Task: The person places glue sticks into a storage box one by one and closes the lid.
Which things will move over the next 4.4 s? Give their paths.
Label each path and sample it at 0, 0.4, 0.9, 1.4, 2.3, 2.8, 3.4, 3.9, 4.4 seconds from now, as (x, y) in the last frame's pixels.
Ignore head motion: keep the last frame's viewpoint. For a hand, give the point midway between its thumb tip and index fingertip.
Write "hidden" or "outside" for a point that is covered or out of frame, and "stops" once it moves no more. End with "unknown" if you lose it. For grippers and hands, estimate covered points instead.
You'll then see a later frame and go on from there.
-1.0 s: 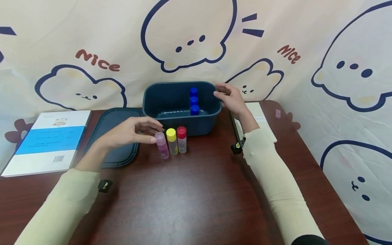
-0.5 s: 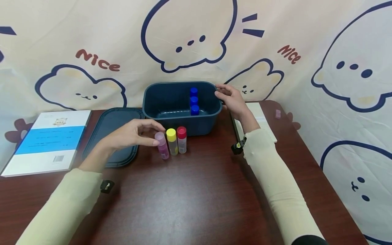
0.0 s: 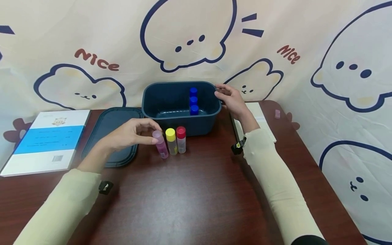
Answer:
purple glue stick: (160, 144) (155, 141) (147, 129) (141, 117) (147, 100) (157, 97) (168, 97) (172, 101) (173, 101)
left hand: (156, 136) (150, 131) (134, 118) (121, 106) (128, 91) (145, 86) (162, 86) (169, 91) (170, 91)

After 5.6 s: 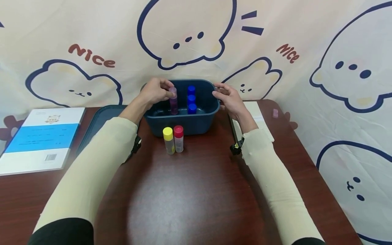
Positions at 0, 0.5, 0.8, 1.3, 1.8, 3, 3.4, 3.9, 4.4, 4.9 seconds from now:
left hand: (170, 91) (169, 88) (168, 87) (166, 86) (163, 88) (161, 108) (162, 119) (165, 132) (166, 135) (164, 135)

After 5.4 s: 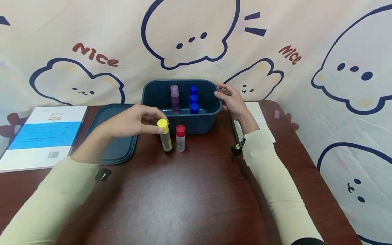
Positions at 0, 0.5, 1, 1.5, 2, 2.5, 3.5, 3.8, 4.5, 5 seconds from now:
yellow-capped glue stick: (165, 135) (162, 123) (158, 112) (154, 103) (157, 102) (161, 98) (173, 100) (176, 101) (177, 104) (177, 104)
left hand: (162, 126) (157, 110) (148, 97) (139, 87) (138, 86) (143, 86) (169, 92) (173, 94) (174, 98) (174, 99)

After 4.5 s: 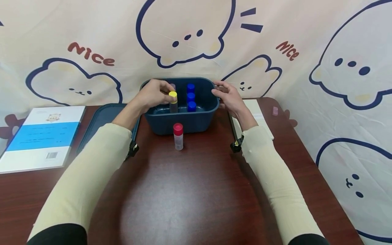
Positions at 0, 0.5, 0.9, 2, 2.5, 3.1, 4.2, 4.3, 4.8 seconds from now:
left hand: (171, 97) (171, 98) (171, 96) (168, 95) (170, 104) (172, 117) (177, 131) stops

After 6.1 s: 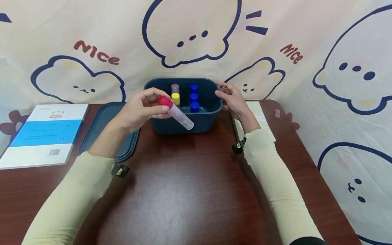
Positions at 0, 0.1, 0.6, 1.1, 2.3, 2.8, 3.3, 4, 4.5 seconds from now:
red-capped glue stick: (176, 113) (175, 111) (172, 106) (168, 100) (169, 101) (171, 104) (173, 105) (174, 107) (174, 109)
left hand: (165, 103) (163, 101) (157, 93) (149, 87) (166, 94) (169, 101) (170, 105) (170, 106) (170, 103)

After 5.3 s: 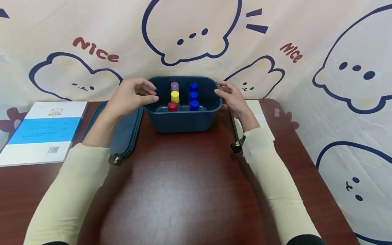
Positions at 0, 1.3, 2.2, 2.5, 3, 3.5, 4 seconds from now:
dark teal box lid: (121, 131) (121, 131) (121, 131) (121, 131) (112, 130) (116, 131) (115, 132)
left hand: (153, 94) (107, 102) (90, 111) (92, 113) (92, 116) (92, 123) (89, 119)

